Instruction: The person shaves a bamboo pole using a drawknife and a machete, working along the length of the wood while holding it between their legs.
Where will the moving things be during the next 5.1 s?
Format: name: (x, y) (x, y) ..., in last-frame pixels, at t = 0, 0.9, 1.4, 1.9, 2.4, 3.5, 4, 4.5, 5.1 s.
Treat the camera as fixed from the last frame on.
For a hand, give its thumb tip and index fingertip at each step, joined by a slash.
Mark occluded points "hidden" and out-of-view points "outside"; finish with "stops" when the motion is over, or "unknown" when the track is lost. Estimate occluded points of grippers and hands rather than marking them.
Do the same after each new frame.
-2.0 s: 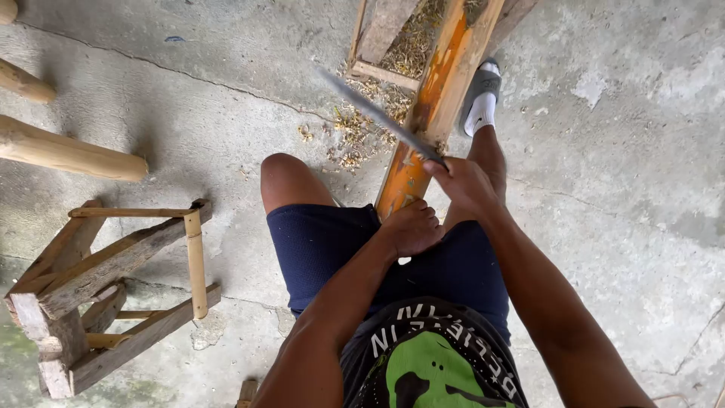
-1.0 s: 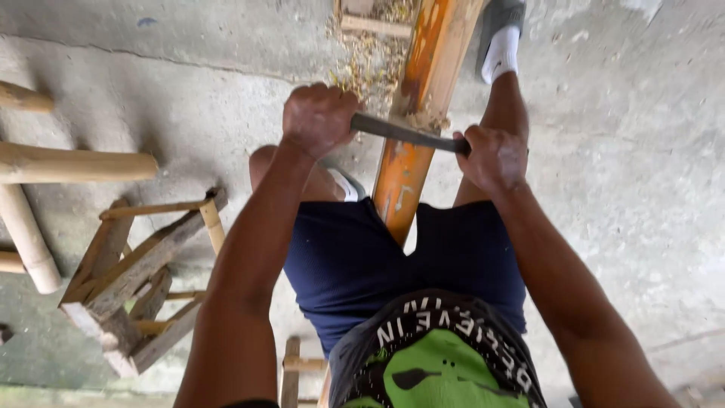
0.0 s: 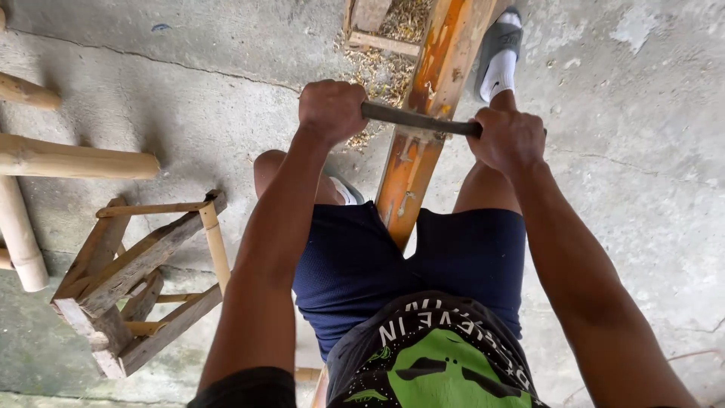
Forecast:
machete with black handle: (423, 121) (423, 109) (414, 168) (406, 199) (424, 156) (432, 111) (416, 165) (422, 149) (430, 122)
left hand: (370, 117)/(353, 124) (363, 101)/(350, 105) (356, 156)/(346, 156) (355, 195)/(341, 181) (362, 142)/(352, 142) (380, 77)/(368, 87) (366, 143)/(367, 129) (380, 115)/(375, 111) (388, 86)/(381, 81)
right hand: (468, 138)/(479, 140) (468, 124)/(481, 120) (455, 165)/(464, 171) (449, 199)/(456, 198) (467, 165)/(474, 169) (479, 109)/(487, 120) (456, 167)/(466, 188) (452, 169)/(451, 181) (460, 156)/(465, 164)

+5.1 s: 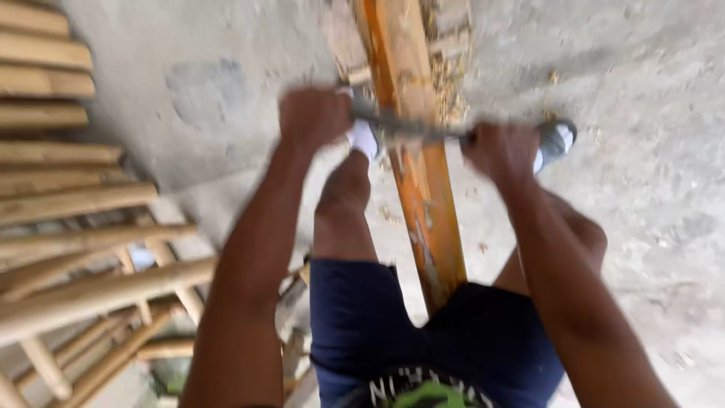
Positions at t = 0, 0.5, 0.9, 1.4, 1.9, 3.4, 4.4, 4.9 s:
machete with black handle: (410, 128) (409, 117) (409, 83) (414, 126) (416, 95) (410, 30) (420, 127) (418, 100)
left hand: (344, 120)/(337, 119) (344, 92)/(339, 90) (354, 69)/(332, 68) (349, 92)/(343, 96) (352, 82)/(337, 93) (360, 53)/(330, 56) (371, 134)/(344, 141) (379, 105)/(352, 109)
right hand: (470, 143)/(481, 149) (462, 136)/(467, 136) (463, 104)/(473, 113) (459, 140)/(465, 143) (464, 140)/(471, 150) (436, 35)/(464, 38) (433, 118)/(464, 129) (445, 94)/(466, 108)

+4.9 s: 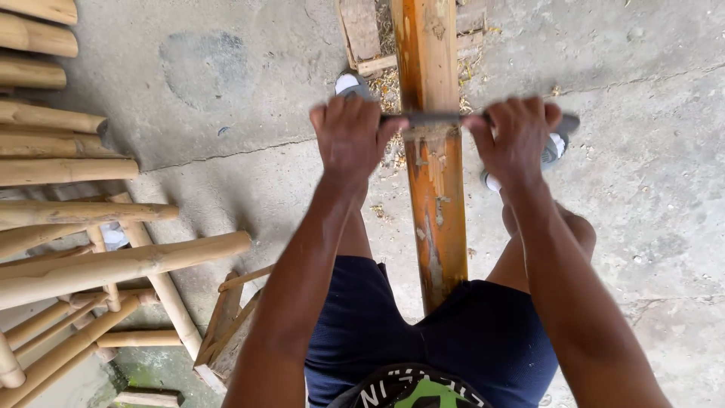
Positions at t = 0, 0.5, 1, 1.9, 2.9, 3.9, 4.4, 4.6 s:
machete with black handle: (444, 119) (451, 110) (446, 31) (450, 204) (450, 135) (440, 173) (438, 155) (440, 145)
left hand: (408, 123)/(377, 124) (412, 112)/(382, 110) (399, 45)/(364, 51) (406, 212)/(378, 204) (409, 143)/(379, 135) (411, 168)/(398, 120) (421, 44)/outside (424, 28)/outside
right hand: (470, 114)/(489, 129) (477, 104)/(496, 123) (464, 41)/(495, 40) (456, 207)/(482, 206) (459, 133)/(482, 139) (477, 194)/(486, 193) (463, 175)/(473, 189) (466, 167)/(475, 177)

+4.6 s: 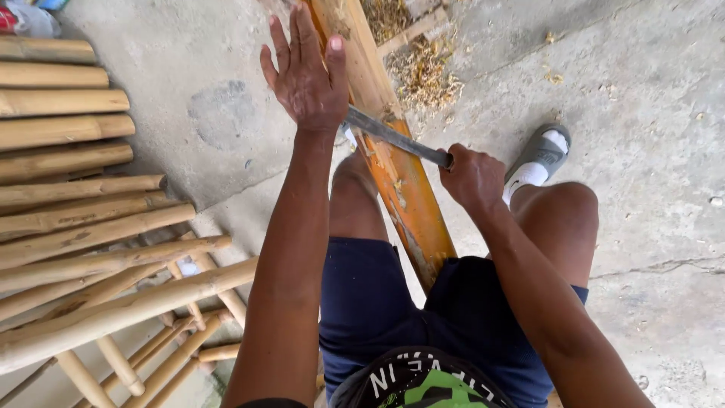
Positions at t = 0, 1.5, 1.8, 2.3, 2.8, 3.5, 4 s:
machete with black handle: (397, 138) (406, 122) (414, 145) (413, 151) (414, 141) (419, 93) (417, 146)
left hand: (336, 40)/(299, 6) (360, 18)/outside (378, 42)/outside (378, 60)/(353, 19) (383, 49)/(363, 7) outside/(382, 1) (389, 51)/(363, 8)
right hand: (438, 152)/(451, 161) (447, 148)/(459, 158) (454, 172)/(464, 174) (453, 173)/(459, 173) (455, 163)/(464, 169) (459, 136)/(469, 137) (453, 174)/(462, 179)

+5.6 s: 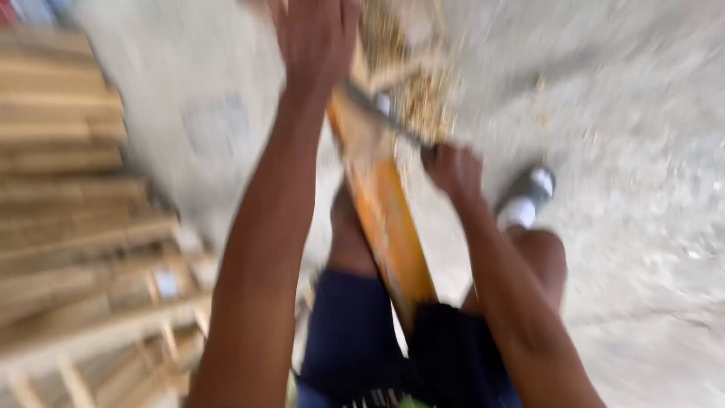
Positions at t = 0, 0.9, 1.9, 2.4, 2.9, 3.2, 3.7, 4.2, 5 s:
machete with black handle: (382, 116) (378, 136) (364, 115) (369, 131) (365, 117) (389, 171) (370, 122) (382, 142) (445, 234)
left hand: (354, 0)/outside (329, 47)/(297, 9) (326, 127)/(294, 135) (341, 140)/(305, 143) (333, 124)/(302, 134) (354, 182)/(327, 185) (338, 146)/(311, 156) (343, 165)/(314, 168) (402, 252)/(379, 243)
right hand: (428, 153)/(437, 165) (426, 159)/(434, 163) (394, 111)/(418, 115) (404, 130)/(423, 140) (396, 111)/(424, 125) (415, 169)/(440, 171) (400, 130)/(421, 133) (405, 140)/(431, 140) (463, 237)/(484, 233)

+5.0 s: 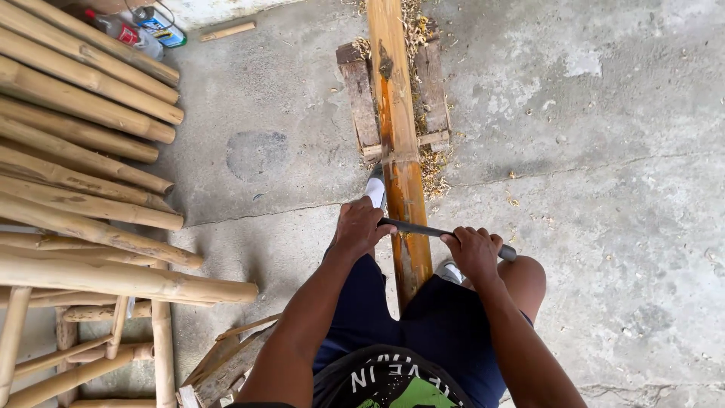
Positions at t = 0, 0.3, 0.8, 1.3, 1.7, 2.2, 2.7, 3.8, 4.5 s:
machete with black handle: (431, 231) (434, 238) (429, 191) (421, 158) (425, 184) (427, 224) (429, 235) (472, 188) (472, 183)
left hand: (395, 231)/(378, 224) (395, 230)/(379, 224) (392, 194)/(375, 194) (387, 163)/(372, 158) (392, 186)/(376, 184) (393, 227)/(376, 224) (394, 239)/(378, 235) (438, 183)/(413, 159) (430, 183)/(408, 161)
right hand: (442, 237)/(456, 245) (444, 239)/(459, 245) (441, 192)/(456, 199) (434, 160)/(452, 166) (440, 186)/(458, 192) (441, 226)/(461, 232) (446, 239)/(464, 244) (478, 200)/(498, 207) (478, 194)/(497, 200)

